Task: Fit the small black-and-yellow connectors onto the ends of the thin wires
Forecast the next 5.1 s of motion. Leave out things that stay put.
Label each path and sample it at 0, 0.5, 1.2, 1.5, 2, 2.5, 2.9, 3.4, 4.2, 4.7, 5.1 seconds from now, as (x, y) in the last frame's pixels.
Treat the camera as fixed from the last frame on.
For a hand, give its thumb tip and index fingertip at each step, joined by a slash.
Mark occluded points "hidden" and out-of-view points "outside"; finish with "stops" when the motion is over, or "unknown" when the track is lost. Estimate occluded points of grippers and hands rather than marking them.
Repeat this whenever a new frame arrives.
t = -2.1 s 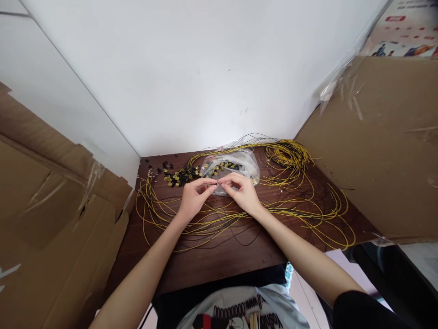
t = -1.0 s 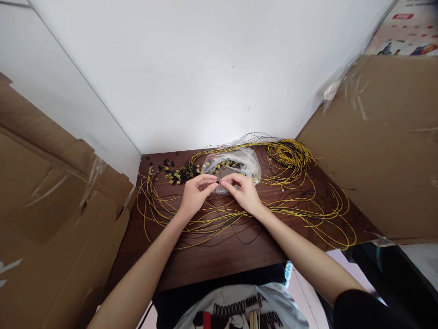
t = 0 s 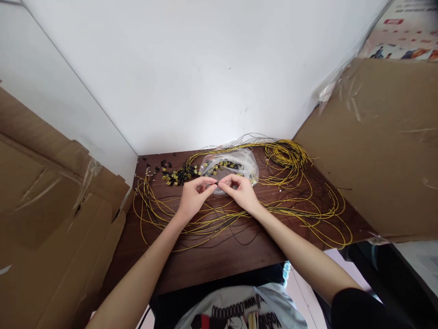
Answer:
right hand: (219, 185)/(219, 185) (220, 186)/(219, 186) (220, 188)/(220, 191) (220, 188)/(220, 191) (219, 188)/(220, 190) (219, 188)/(219, 188) (229, 179)/(225, 178) (237, 171)/(234, 170) (222, 191)/(213, 188) (225, 185)/(219, 186) (221, 185)/(219, 185)

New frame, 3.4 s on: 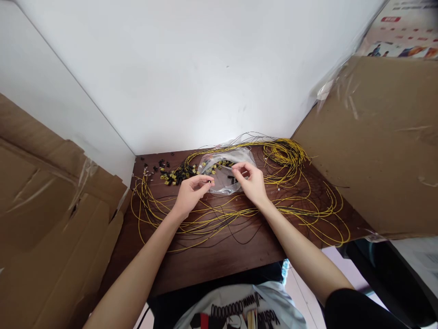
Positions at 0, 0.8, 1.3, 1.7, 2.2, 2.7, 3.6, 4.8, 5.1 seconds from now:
left hand: (213, 184)/(215, 181) (212, 184)/(213, 180) (213, 184)/(213, 180) (215, 186)/(215, 181) (215, 187)/(213, 181) (215, 187)/(212, 183) (217, 189)/(215, 184) (216, 189)/(216, 191) (215, 187)/(215, 188)
right hand: (235, 170)/(232, 169) (220, 190)/(211, 188) (223, 185)/(217, 186) (219, 185)/(217, 184) (219, 185)/(219, 175) (218, 186)/(219, 176) (219, 186)/(219, 179) (218, 188)/(218, 186) (217, 186)/(218, 182)

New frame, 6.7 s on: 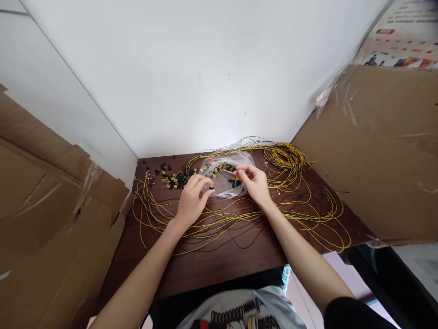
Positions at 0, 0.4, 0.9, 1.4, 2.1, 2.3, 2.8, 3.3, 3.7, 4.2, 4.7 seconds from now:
left hand: (212, 189)/(214, 186) (210, 188)/(215, 183) (211, 189)/(218, 184) (211, 189)/(217, 185) (211, 192)/(217, 189) (211, 192)/(217, 190) (212, 192)/(217, 190) (211, 189)/(212, 186) (212, 189)/(215, 187) (214, 190)/(218, 187) (220, 195)/(220, 188)
right hand: (240, 170)/(235, 169) (241, 181)/(234, 183) (234, 185)/(228, 183) (235, 181)/(228, 180) (217, 188)/(211, 177) (219, 188)/(213, 179) (223, 186)/(215, 186) (218, 186)/(215, 185) stops

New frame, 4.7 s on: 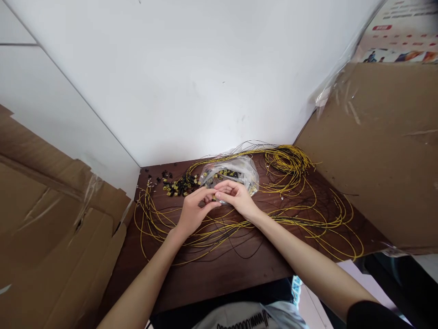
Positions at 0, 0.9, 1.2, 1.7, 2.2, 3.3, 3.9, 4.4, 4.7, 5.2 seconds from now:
small black connector housing: (216, 196) (213, 191) (213, 191) (215, 193) (215, 193) (209, 191) (170, 173) (159, 175) (156, 176) (163, 174)
thin black wire: (246, 258) (245, 258) (245, 258) (245, 258) (245, 258) (245, 259) (260, 189) (344, 170) (339, 162) (274, 119)
left hand: (220, 203)/(220, 195) (215, 198)/(214, 187) (216, 197)/(212, 189) (215, 198)/(216, 194) (215, 197)/(216, 194) (211, 195)/(213, 189) (172, 177)/(167, 173) (161, 177)/(156, 174) (156, 178)/(152, 177) (166, 178)/(161, 174)
right hand: (216, 196)/(215, 190) (218, 192)/(214, 191) (218, 191)/(216, 191) (218, 192)/(216, 193) (218, 193)/(216, 194) (211, 209)/(214, 209) (262, 197)/(259, 206) unknown

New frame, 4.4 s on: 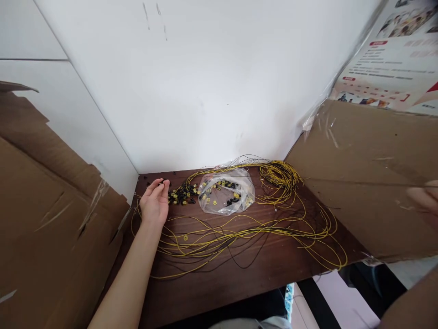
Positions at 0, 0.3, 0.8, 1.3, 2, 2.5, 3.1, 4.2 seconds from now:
small black connector housing: (163, 183) (159, 184) (166, 182) (184, 190) hidden hidden hidden hidden
thin black wire: (328, 186) (325, 179) (271, 140) (259, 159) hidden hidden hidden hidden
left hand: (164, 185)/(160, 181) (159, 186)/(156, 184) (169, 186)/(165, 182) (186, 193)/(188, 189) (189, 194)/(187, 189) (190, 200)/(185, 184) (182, 190)/(179, 181) (149, 203)/(142, 179)

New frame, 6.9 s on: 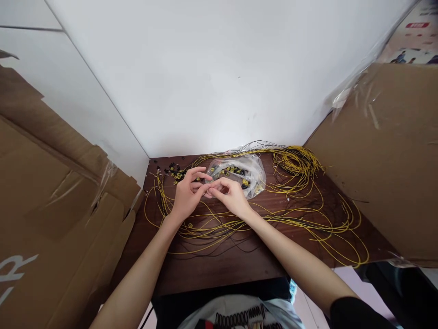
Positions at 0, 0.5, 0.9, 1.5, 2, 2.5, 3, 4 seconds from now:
thin black wire: (208, 187) (212, 187) (223, 177) (228, 178) (208, 181) (211, 191) (210, 186) (224, 179)
left hand: (210, 186)/(205, 171) (213, 188)/(211, 172) (213, 187)/(217, 186) (211, 192)/(214, 196) (201, 181)/(202, 184) (211, 192)/(216, 185) (207, 203)/(209, 205) (208, 205)/(210, 217)
right hand: (210, 189)/(208, 189) (211, 191)/(211, 192) (235, 167)/(236, 169) (259, 159)/(260, 162) (216, 182)/(215, 181) (203, 195)/(202, 198) (218, 179)/(211, 179) (256, 156)/(249, 158)

